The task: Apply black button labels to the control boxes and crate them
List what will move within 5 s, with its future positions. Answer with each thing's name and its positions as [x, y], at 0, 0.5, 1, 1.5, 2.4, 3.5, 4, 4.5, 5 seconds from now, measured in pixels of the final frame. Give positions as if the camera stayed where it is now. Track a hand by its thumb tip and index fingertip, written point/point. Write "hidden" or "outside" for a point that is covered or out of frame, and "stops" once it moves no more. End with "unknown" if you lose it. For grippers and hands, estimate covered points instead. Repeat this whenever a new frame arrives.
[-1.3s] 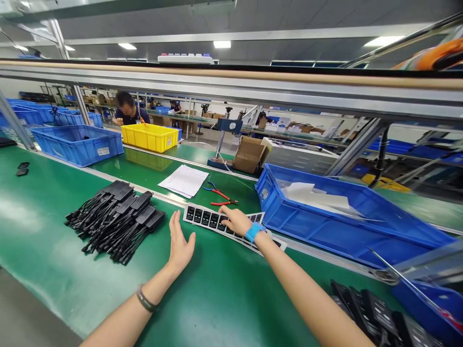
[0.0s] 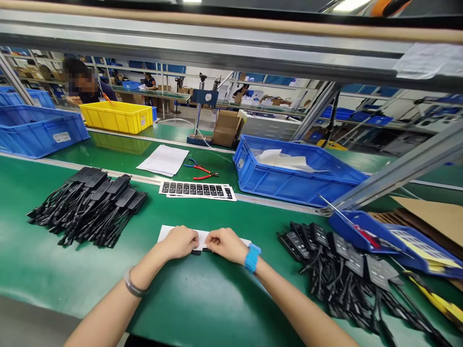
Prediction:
white sheet of black labels: [204, 240] [207, 241] [208, 242] [212, 243] [201, 238] [198, 238] [201, 236] [204, 232] [200, 224]
left hand: [194, 242]/[196, 248] [199, 242]/[196, 241] [199, 244]/[194, 244] [199, 244]/[194, 245] [182, 245]/[180, 243] [172, 229]/[172, 235] [178, 226]/[177, 229] [179, 224]/[176, 227] [166, 201]/[162, 212]
right hand: [210, 245]/[205, 250] [214, 246]/[212, 251] [230, 252]/[231, 257] [241, 254]/[243, 258] [217, 243]/[217, 247] [217, 244]/[219, 248] [220, 242]/[223, 246] [232, 234]/[231, 237] [242, 216]/[241, 216]

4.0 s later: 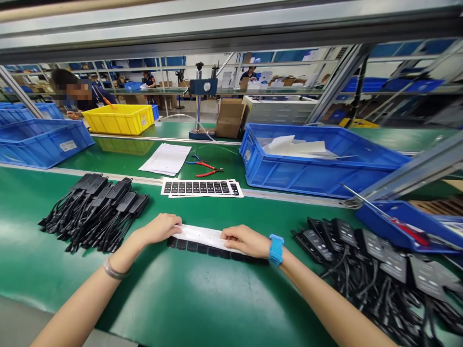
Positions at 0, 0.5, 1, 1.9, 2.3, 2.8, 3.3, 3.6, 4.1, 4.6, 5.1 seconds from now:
white sheet of black labels: [205, 238] [208, 233] [202, 226] [201, 206] stops
black button label: hidden hidden [245, 231] [267, 193] [241, 206] [249, 212] [221, 241] [217, 242] [217, 245] [217, 245] [210, 236]
black control box with cables: [139, 203] [139, 203] [139, 203] [139, 203] [139, 204] [150, 199] [215, 241] [216, 243] [217, 245] [217, 245] [209, 236]
black button label: hidden hidden [235, 229] [224, 205] stops
black button label: hidden hidden [223, 228] [216, 205] stops
black button label: hidden hidden [212, 227] [208, 205] stops
black button label: hidden hidden [201, 225] [200, 204] stops
left hand: [180, 228]/[179, 231] [180, 227]/[178, 229] [165, 204]/[163, 215] [162, 206]/[160, 193] [132, 209]/[129, 199] [151, 207]/[147, 195] [221, 256]/[219, 234] [221, 262]/[222, 237] [222, 259]/[223, 237] [223, 259]/[223, 239] [214, 238]/[212, 234]
right hand: [225, 245]/[228, 249] [239, 235]/[237, 238] [246, 216]/[246, 216] [277, 194]/[281, 195] [251, 207]/[253, 205] [262, 211]/[264, 208] [226, 227]/[227, 228] [221, 231]/[222, 231] [219, 232]/[222, 233] [221, 232]/[225, 222] [214, 241]/[210, 220]

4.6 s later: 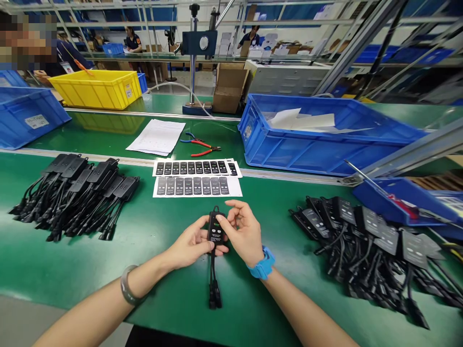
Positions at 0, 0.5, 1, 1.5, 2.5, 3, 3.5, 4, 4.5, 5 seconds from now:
black button label: [216, 229] [207, 220] [244, 210] [280, 201] stops
black control box with cables: [216, 229] [207, 220] [252, 208] [280, 201] stops
black button label: [224, 186] [224, 186] [224, 186] [224, 186] [237, 194] [226, 209] [213, 225] [212, 227] [213, 228] [203, 219]
black control box with cables: hidden hidden hidden hidden hidden [173, 196] [209, 224] [211, 227] [213, 228] [203, 219]
left hand: [222, 244]/[221, 221] [212, 222]/[210, 216] [200, 219]/[202, 203] [195, 214]/[190, 198] [125, 194]/[118, 190] [187, 210]/[179, 197] [214, 240]/[212, 220] [215, 238]/[214, 224] [218, 241]/[216, 226] [206, 222]/[205, 216]
right hand: [219, 215]/[224, 204] [211, 224]/[207, 202] [248, 214]/[248, 192] [227, 176]/[228, 179] [252, 191]/[250, 194] [239, 200]/[237, 202] [215, 211]/[217, 213] [212, 214]/[216, 215] [214, 214]/[217, 207] [204, 226]/[200, 201]

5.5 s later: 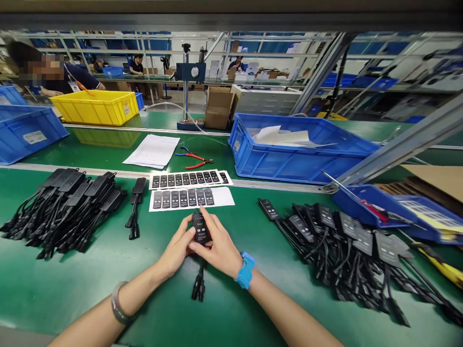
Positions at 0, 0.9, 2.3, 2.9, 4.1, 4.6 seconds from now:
black button label: [200, 227] hidden [259, 215] stops
black control box with cables: [200, 227] hidden [259, 215] stops
black button label: [209, 197] [216, 186] [210, 233] [208, 238] [200, 230] hidden
black control box with cables: hidden hidden [202, 232] [207, 238] [200, 230] [264, 220]
left hand: [196, 226]/[200, 217] [191, 228]/[187, 211] [207, 249]/[206, 225] [212, 252]/[213, 231] [204, 233]/[202, 228] [182, 223]/[184, 209]
right hand: [195, 239]/[196, 207] [222, 179]/[222, 183] [214, 218]/[217, 223] [208, 224]/[210, 228] [203, 234]/[197, 215] [236, 219]/[231, 200]

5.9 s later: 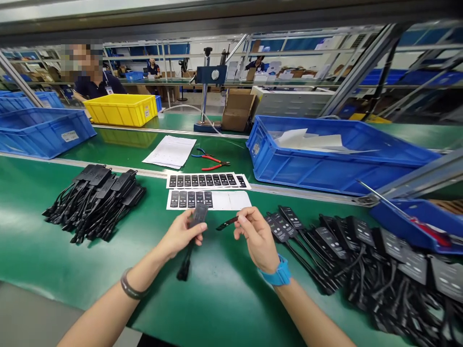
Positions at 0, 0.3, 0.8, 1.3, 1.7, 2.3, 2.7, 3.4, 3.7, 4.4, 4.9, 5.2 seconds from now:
black button label: [227, 224] [221, 233] [224, 237] [226, 235] [225, 236] [228, 237] [225, 237] [215, 231] [227, 230] [266, 232] stops
black control box with cables: [198, 216] [218, 232] [222, 235] [223, 233] [224, 234] [228, 236] [226, 236] [216, 231] [227, 230] [266, 232] stops
black button label: [208, 199] [208, 199] [208, 199] [208, 199] [208, 199] [208, 199] [208, 199] [208, 199] [208, 199] [209, 199] [229, 213] [225, 218]
left hand: [208, 223]/[204, 216] [223, 249]/[221, 229] [225, 250]/[225, 234] [226, 250]/[223, 234] [226, 251]/[224, 237] [229, 250]/[225, 241] [229, 251]/[221, 242] [219, 233]/[215, 232] [213, 232]/[213, 216] [193, 223]/[195, 212] [129, 188]/[117, 174] [125, 190]/[121, 180]
right hand: [239, 214]/[239, 219] [227, 220]/[230, 225] [226, 223]/[227, 228] [230, 222]/[231, 227] [227, 223]/[229, 227] [228, 225]/[230, 229] [226, 225]/[230, 217] [216, 236]/[210, 216] [227, 240]/[221, 212] [215, 190]/[216, 194] [243, 211]/[243, 212] [239, 216]/[238, 218]

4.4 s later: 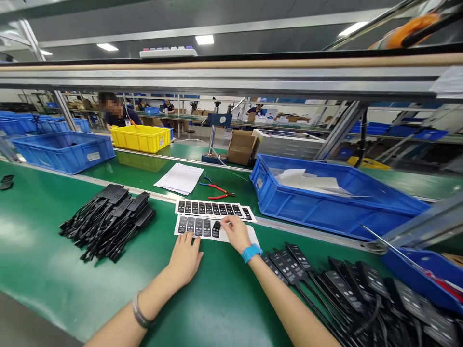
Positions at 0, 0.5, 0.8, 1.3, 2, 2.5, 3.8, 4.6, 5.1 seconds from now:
black button label: [216, 228] [237, 245] [233, 249] [238, 252] [234, 272] [234, 273] [232, 277] [222, 262] [273, 274]
black control box with cables: hidden [138, 201] [139, 201] [183, 221] [229, 273] [231, 275] [232, 279] [222, 262] [273, 274]
left hand: [199, 252]/[201, 240] [144, 209]/[136, 194] [140, 210]/[138, 200] [193, 229]/[183, 214] [236, 293]/[234, 267] [238, 294]/[236, 271] [240, 291]/[236, 275] [227, 264]/[224, 260] [200, 254]/[199, 237]
right hand: [223, 220]/[223, 224] [250, 243]/[250, 245] [246, 248]/[245, 251] [252, 247]/[249, 252] [236, 256]/[238, 263] [237, 256]/[239, 263] [236, 259]/[238, 253] [224, 274]/[222, 244] [277, 252]/[268, 236]

